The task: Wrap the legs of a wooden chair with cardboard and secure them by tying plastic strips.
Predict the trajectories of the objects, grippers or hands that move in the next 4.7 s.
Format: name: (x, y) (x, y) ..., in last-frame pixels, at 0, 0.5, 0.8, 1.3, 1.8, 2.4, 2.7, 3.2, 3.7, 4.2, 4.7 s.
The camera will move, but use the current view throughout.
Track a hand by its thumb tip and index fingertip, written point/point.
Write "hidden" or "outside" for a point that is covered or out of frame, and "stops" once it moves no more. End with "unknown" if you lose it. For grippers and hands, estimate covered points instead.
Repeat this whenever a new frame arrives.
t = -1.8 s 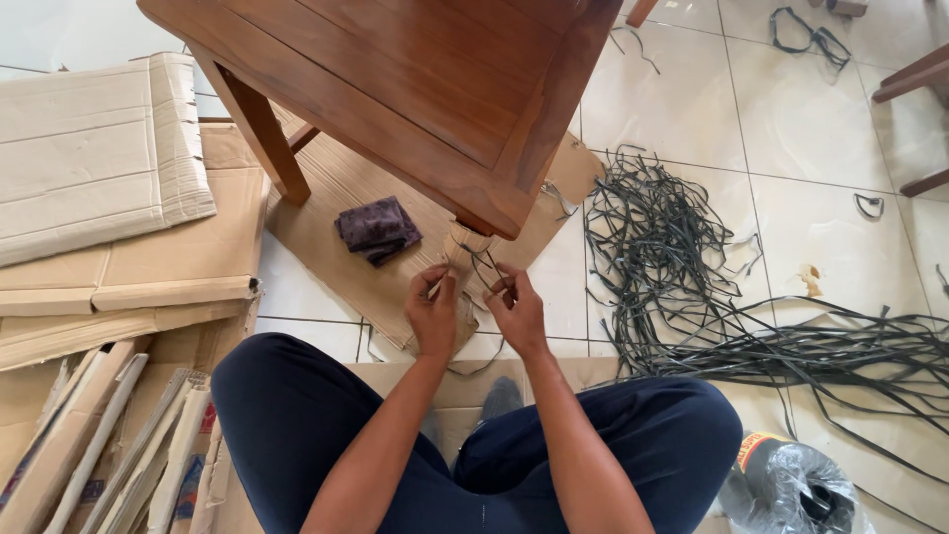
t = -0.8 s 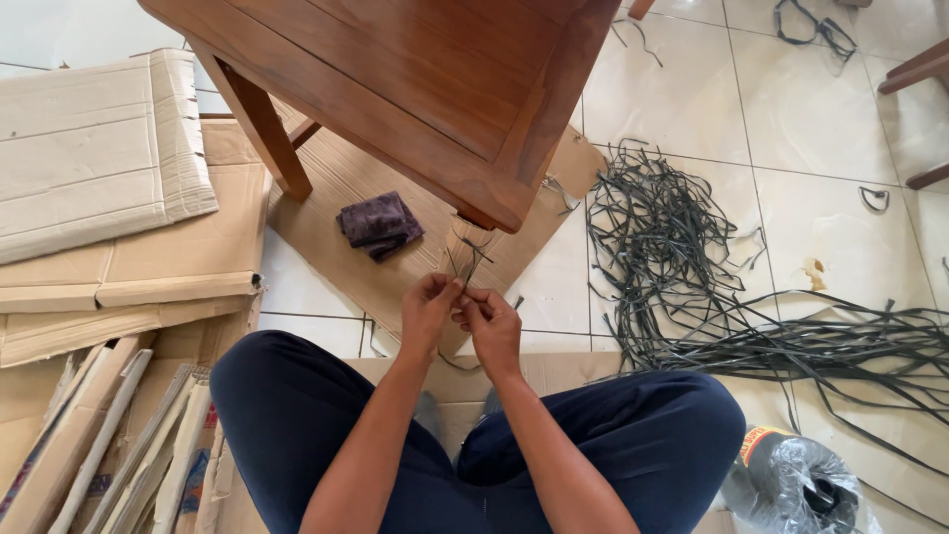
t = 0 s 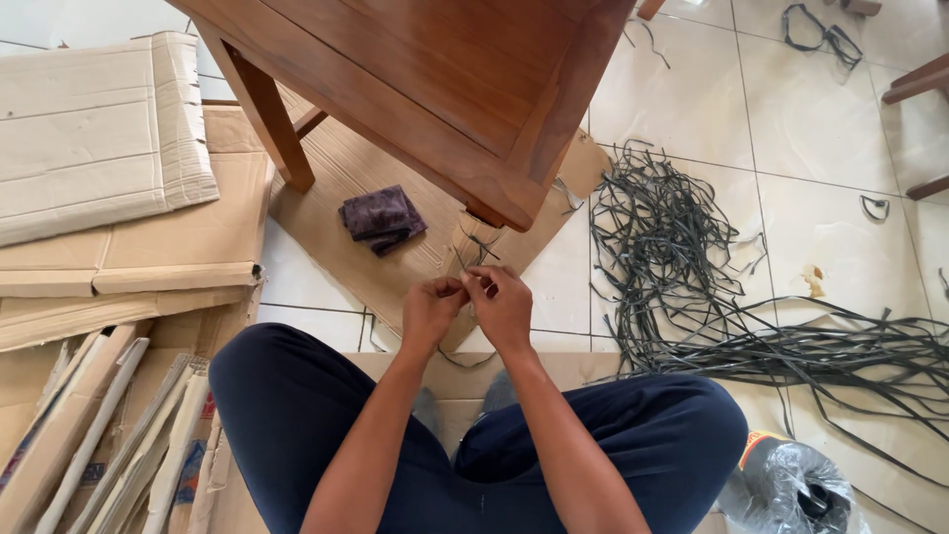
left hand: (467, 287)/(466, 291) (465, 294)/(466, 287) (463, 295)/(463, 286) (465, 286)/(467, 279) (454, 263)/(459, 263) (458, 271)/(461, 270) (461, 281)/(465, 262) (451, 274)/(451, 269) (443, 268)/(444, 266) (455, 284)/(461, 277) (463, 274)/(460, 270)
right hand: (467, 274)/(472, 270) (475, 276)/(481, 277) (474, 279)/(475, 273) (476, 280)/(473, 271) (478, 277)/(478, 271) (479, 273)/(478, 265) (476, 278)/(474, 270) (492, 268)/(494, 263) (494, 261)/(498, 262) (483, 277)/(476, 270) (475, 277)/(474, 269)

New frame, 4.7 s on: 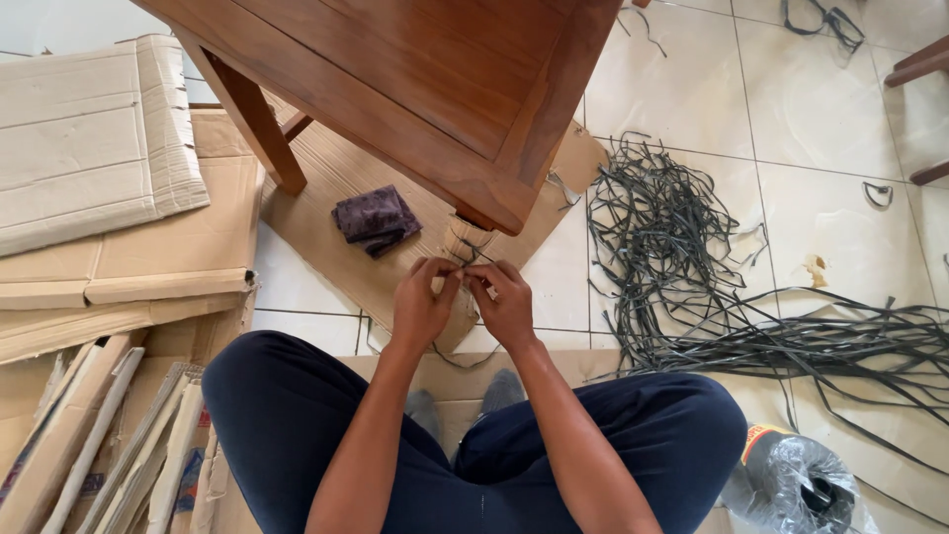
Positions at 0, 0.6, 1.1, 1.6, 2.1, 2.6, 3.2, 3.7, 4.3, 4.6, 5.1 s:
left hand: (457, 276)/(454, 271) (459, 271)/(462, 258) (461, 272)/(463, 261) (463, 271)/(463, 262) (463, 269)/(460, 262) (464, 274)/(462, 265) (454, 260)/(457, 264) (451, 258)/(455, 260) (471, 283)/(466, 281) (493, 299)/(487, 298) (522, 317)/(514, 312)
right hand: (470, 278)/(468, 270) (472, 274)/(473, 266) (474, 274)/(476, 267) (479, 272)/(482, 269) (476, 275)/(476, 266) (473, 276)/(472, 269) (479, 275)/(481, 272) (482, 279)/(485, 278) (478, 292)/(481, 288) (507, 292)/(508, 289) (581, 279)/(596, 273)

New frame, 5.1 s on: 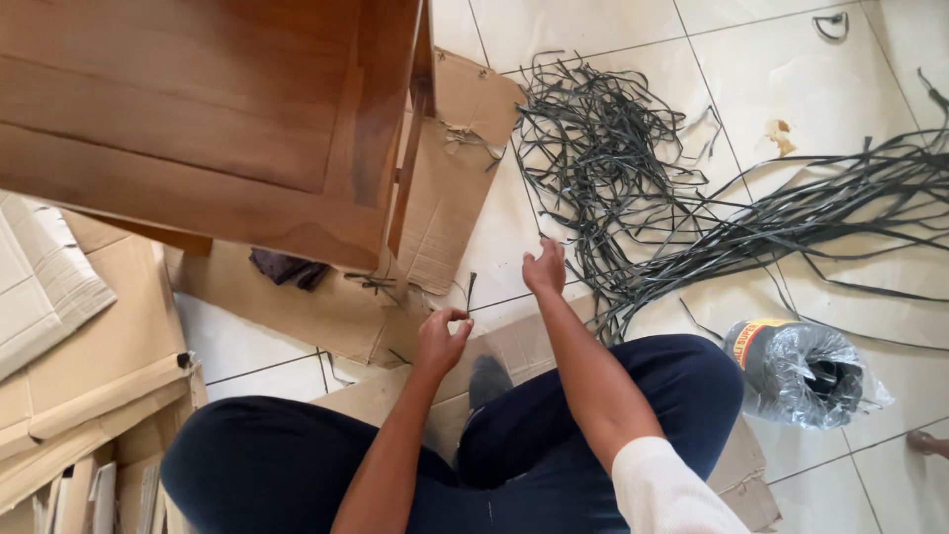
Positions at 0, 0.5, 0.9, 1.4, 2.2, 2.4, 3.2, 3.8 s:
short black plastic strip: hidden (557, 218) (464, 281) (455, 307) (408, 269) (403, 270) (388, 279) (393, 307)
left hand: (469, 321)/(461, 317) (468, 319)/(460, 315) (450, 301)/(444, 296) (416, 298)/(421, 308) (367, 307)/(354, 277) (352, 298)/(330, 261) (357, 307)/(353, 310) (390, 307)/(394, 309)
right hand: (527, 253)/(541, 240) (554, 245)/(557, 231) (468, 280)/(471, 267) (446, 311)/(451, 313) (404, 262)/(406, 260) (409, 269)/(390, 261) (414, 279)/(416, 278) (393, 327)/(395, 324)

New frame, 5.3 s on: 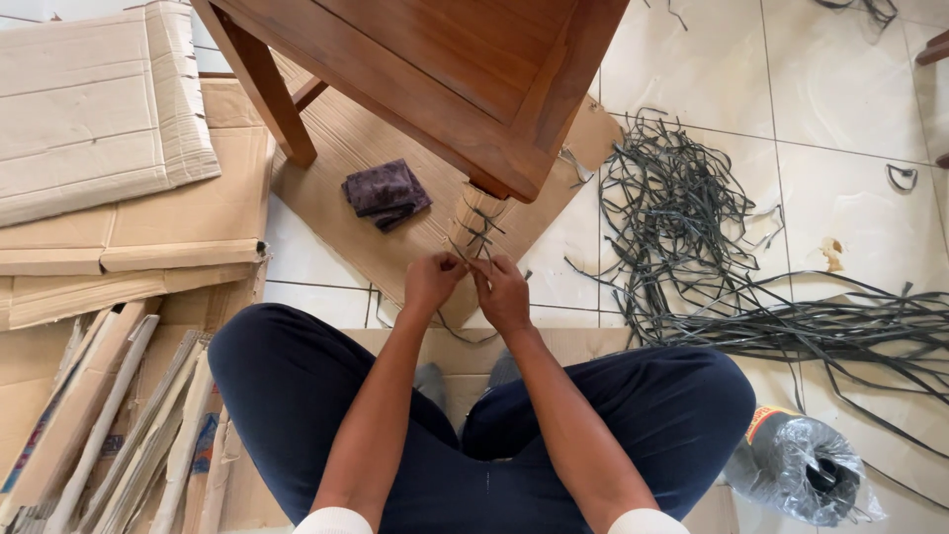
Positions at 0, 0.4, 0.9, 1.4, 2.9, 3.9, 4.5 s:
left hand: (466, 267)/(460, 265) (455, 254)/(464, 262) (458, 257)/(461, 258) (463, 263)/(458, 262) (466, 259)/(459, 263) (462, 247)/(459, 254) (461, 248)/(459, 257)

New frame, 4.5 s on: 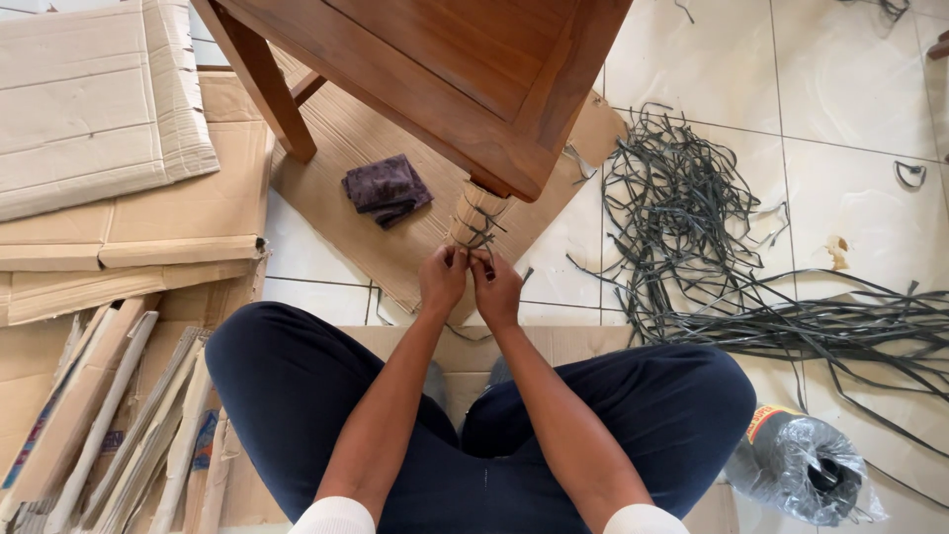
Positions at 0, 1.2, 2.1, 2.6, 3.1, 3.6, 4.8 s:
short black plastic strip: (470, 249) (469, 251) (472, 252) (480, 251) (489, 242) stops
short black plastic strip: (592, 271) (592, 271) (592, 271) (592, 271) (592, 271) (605, 260) (522, 283)
left hand: (463, 247)/(461, 256) (460, 248)/(463, 253) (468, 261)/(463, 253) (469, 262)/(461, 262) (517, 290)/(508, 285) (523, 294)/(514, 288) (508, 265)/(507, 276)
right hand: (474, 256)/(475, 253) (473, 259)/(472, 255) (471, 279)/(473, 272) (498, 279)/(501, 277) (572, 272)/(576, 269) (602, 269)/(610, 252) (530, 293)/(532, 296)

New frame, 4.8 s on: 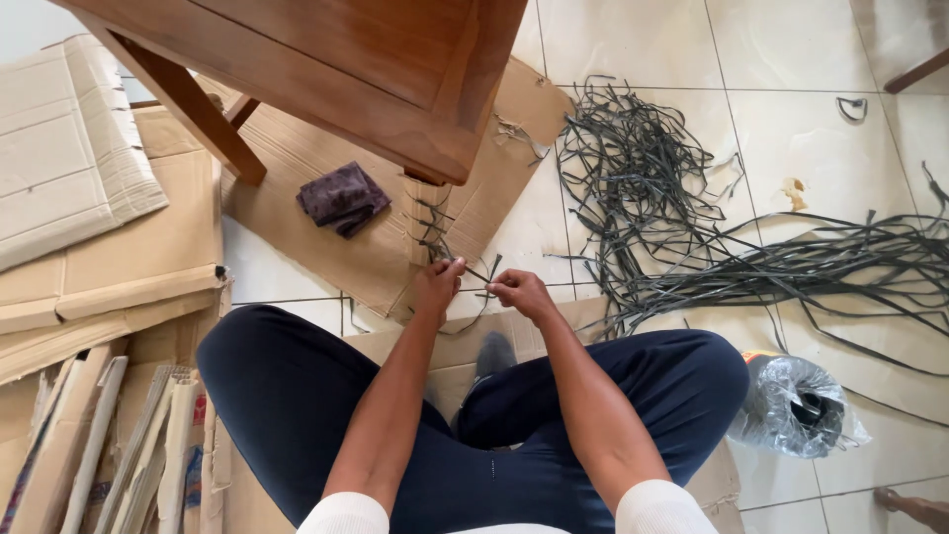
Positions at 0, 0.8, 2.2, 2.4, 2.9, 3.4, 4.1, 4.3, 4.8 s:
short black plastic strip: (482, 277) (479, 283) (465, 267) (454, 257) (432, 253) (426, 276) stops
left hand: (462, 262)/(464, 272) (474, 278)/(471, 282) (411, 235)/(423, 235) (399, 228)/(406, 221) (403, 250)/(398, 251) (420, 264)/(421, 272) (428, 281)/(427, 283) (428, 281)/(424, 286) (435, 293)/(436, 289)
right hand: (488, 286)/(491, 288) (491, 293)/(479, 270) (456, 242)/(453, 242) (453, 234)/(450, 239) (456, 249)/(453, 256) (428, 285)/(429, 286) (429, 295)/(429, 288) (427, 278)/(428, 269) (430, 272)/(433, 267)

